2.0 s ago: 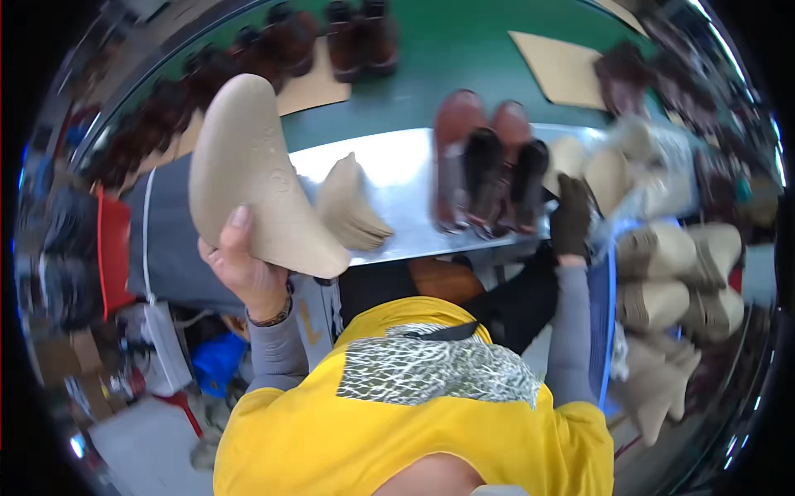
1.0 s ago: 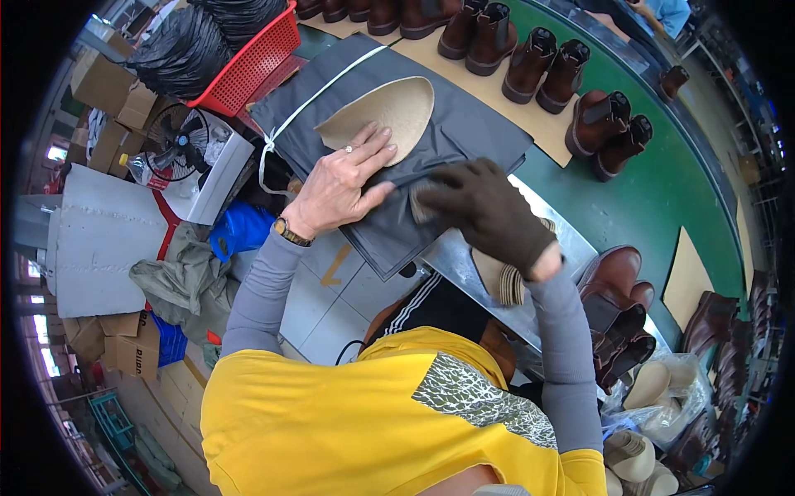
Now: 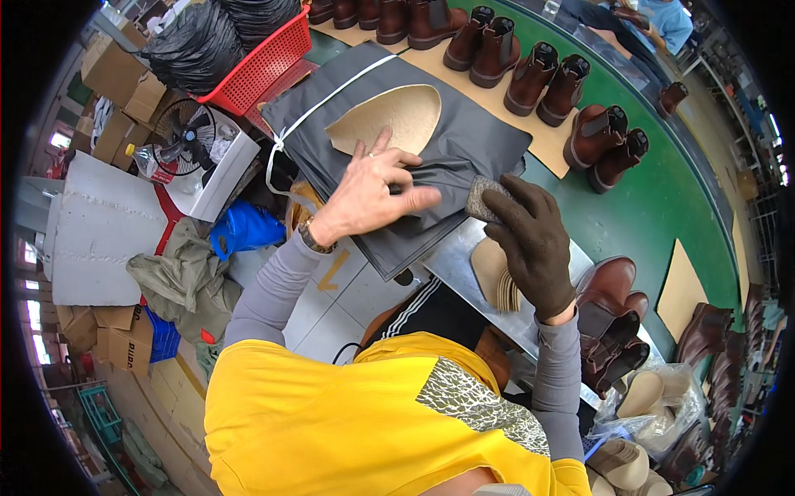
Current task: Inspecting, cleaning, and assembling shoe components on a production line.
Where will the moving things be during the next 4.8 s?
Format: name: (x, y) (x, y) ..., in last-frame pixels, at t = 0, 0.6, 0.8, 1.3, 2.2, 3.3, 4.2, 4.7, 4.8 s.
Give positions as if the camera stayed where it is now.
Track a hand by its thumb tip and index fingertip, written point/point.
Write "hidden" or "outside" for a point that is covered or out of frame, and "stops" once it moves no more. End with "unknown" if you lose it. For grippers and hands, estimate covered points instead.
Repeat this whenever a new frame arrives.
black wrapping paper sheet: (441, 161) (449, 162) (450, 158) (438, 169) (408, 76) (609, 386) (691, 308) (675, 309) (671, 308)
small gray rubbing block: (487, 200) (480, 213) (456, 206) (463, 184) (434, 198) stops
left hand: (426, 212)/(403, 193) (421, 192)/(411, 191) (413, 176)/(408, 175) (414, 154)/(414, 147) (398, 115)/(399, 94) (620, 334)/(675, 308) (698, 240)/(703, 189) (653, 239)/(681, 217) (660, 277)/(675, 223)
right hand: (492, 231)/(492, 197) (485, 242)/(487, 212) (464, 236)/(460, 204) (470, 214)/(474, 182) (417, 140)/(414, 126) (597, 316)/(636, 286) (566, 406)/(596, 417) (617, 328)/(644, 306) (616, 327)/(641, 304)

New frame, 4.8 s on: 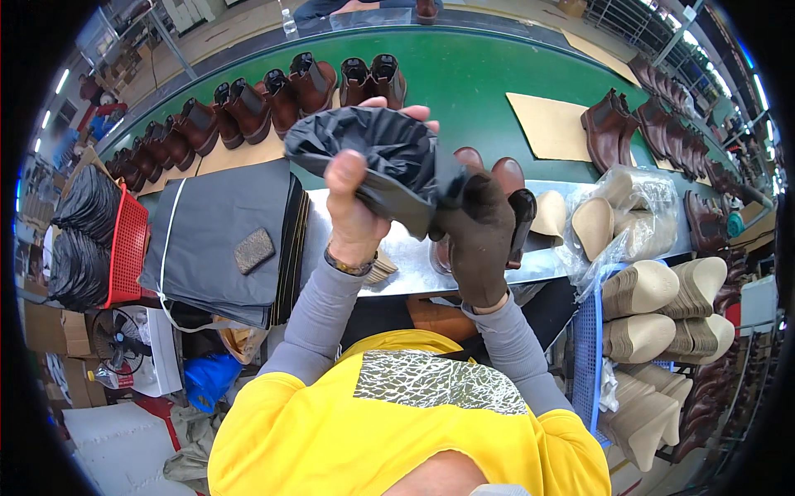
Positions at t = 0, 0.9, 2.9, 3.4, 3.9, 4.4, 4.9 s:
black wrapping paper sheet: (373, 159) (425, 153) hidden hidden hidden hidden hidden
brown leather ankle boot: (465, 164) (465, 164) (484, 243) (443, 263) (442, 307) (511, 285) (476, 255)
left hand: (345, 153)/(385, 96) (341, 85)/(407, 77) (510, 326)/(525, 309) (380, 334)/(484, 150) (267, 428)/(205, 377) (399, 413)/(516, 206) (360, 313)/(448, 137)
right hand: (430, 212)/(442, 174) (417, 285)/(477, 192) (494, 301)/(498, 276) (472, 302)/(462, 271) unknown

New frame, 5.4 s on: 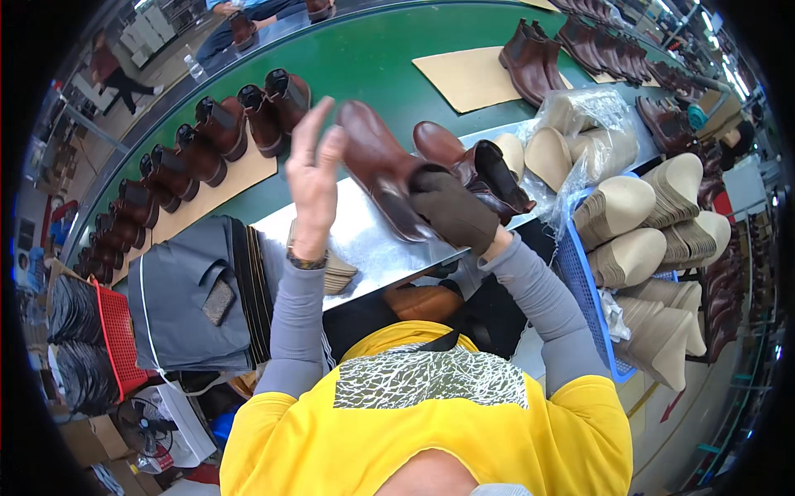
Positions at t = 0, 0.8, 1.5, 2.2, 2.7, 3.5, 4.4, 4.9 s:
small gray rubbing block: (219, 300) (219, 300) (219, 300) (214, 289) (222, 287) (237, 296) (230, 306) (204, 301)
beige molded shoe insert: (509, 154) (535, 82) (164, 304) (182, 277) stops
black wrapping paper sheet: (186, 298) (186, 298) (186, 298) (206, 320) (191, 318) (194, 313) (191, 314) (186, 327)
left hand: (337, 127)/(326, 103) (355, 213)/(344, 175) (182, 330)/(176, 312) (216, 318)/(197, 300) (225, 326)/(198, 308) (183, 305)/(191, 305) (181, 302)/(179, 298) (196, 310)/(188, 302)
right hand: (409, 209)/(393, 185) (556, 125)/(552, 110) (230, 269)/(228, 223) (234, 294)/(212, 289) (242, 293)/(217, 283) (252, 305)/(233, 294) (243, 310)/(229, 299) (228, 311)/(197, 295)

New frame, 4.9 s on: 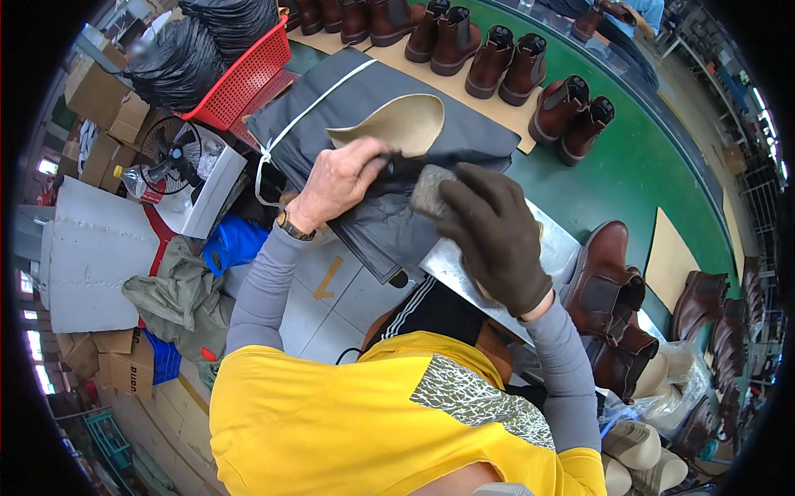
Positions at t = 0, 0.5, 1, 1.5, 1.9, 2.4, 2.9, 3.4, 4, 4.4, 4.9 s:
small gray rubbing block: (434, 192) (410, 221) stops
brown leather ankle boot: (621, 357) (621, 357) (621, 357) (621, 357) (621, 357) (621, 357) (621, 357) (621, 357) (621, 357) (632, 343) (631, 329)
beige molded shoe insert: (397, 125) (403, 88) (396, 80) hidden hidden hidden hidden hidden hidden hidden hidden
black wrapping paper sheet: (397, 192) (381, 141) (398, 132) (650, 268) (614, 358) (663, 318) (640, 288) (635, 290) (666, 357) (650, 405) (634, 357)
left hand: (385, 168)/(388, 155) (371, 100)/(368, 94) (374, 116)/(375, 108) (608, 273)/(618, 256) (666, 343)/(696, 303) (646, 388)/(698, 270) (678, 252)/(675, 209) (658, 328)/(671, 252) (692, 337)/(680, 317) (590, 393)/(627, 369) (589, 366)/(616, 360)
right hand: (444, 230)/(448, 188) (395, 160)/(393, 146) (403, 190)/(415, 139) (647, 304)/(665, 272) (620, 339)/(640, 325) (618, 346)/(663, 322) (579, 321)/(593, 307) (597, 338)/(616, 302) (657, 392)/(678, 387) (670, 415)/(672, 409) (624, 351)/(633, 348)

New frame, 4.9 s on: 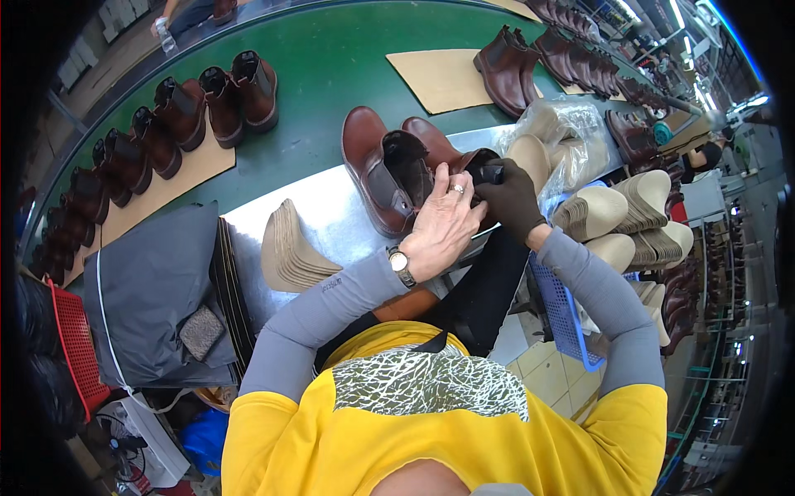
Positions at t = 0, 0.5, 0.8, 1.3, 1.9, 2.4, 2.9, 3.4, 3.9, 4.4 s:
brown leather ankle boot: (455, 164) (464, 156) (490, 153) (467, 246) (586, 297) (608, 344) (504, 221) (525, 283) (430, 215) (446, 140)
left hand: (460, 228)/(473, 198) (495, 239)/(509, 205) (458, 190)/(430, 104) (380, 379)/(398, 46) outside unknown
right hand: (475, 182)/(481, 169) (460, 181)/(461, 176) (500, 202)/(506, 175) (457, 317)/(466, 230) unknown

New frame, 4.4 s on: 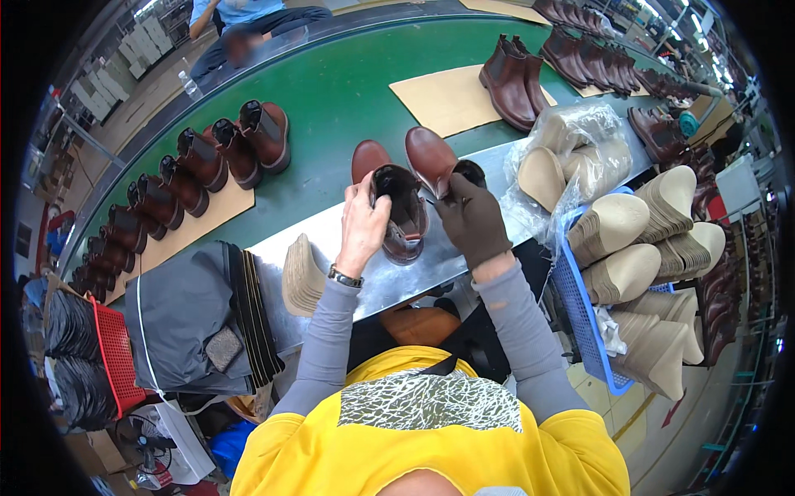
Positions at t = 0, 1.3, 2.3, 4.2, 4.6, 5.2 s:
brown leather ankle boot: (393, 202) (415, 203) (411, 201) (381, 86) stops
brown leather ankle boot: (441, 167) (468, 198) (455, 176) (416, 72) stops
brown leather ankle boot: (507, 83) (507, 83) (507, 83) (506, 91) (460, 137) (390, 240)
brown leather ankle boot: (533, 78) (533, 78) (533, 78) (529, 71) (423, 96) (446, 223)
left hand: (383, 199)/(374, 173) (459, 180)/(456, 171) (415, 265)/(391, 233) (417, 290)/(386, 257) (399, 266)/(373, 237) (409, 211)/(402, 194)
right hand: (441, 201)/(445, 186) (473, 184)/(467, 165) (446, 243)/(461, 223) (519, 67)/(526, 66) (484, 91)/(474, 88) (460, 198)/(456, 183)

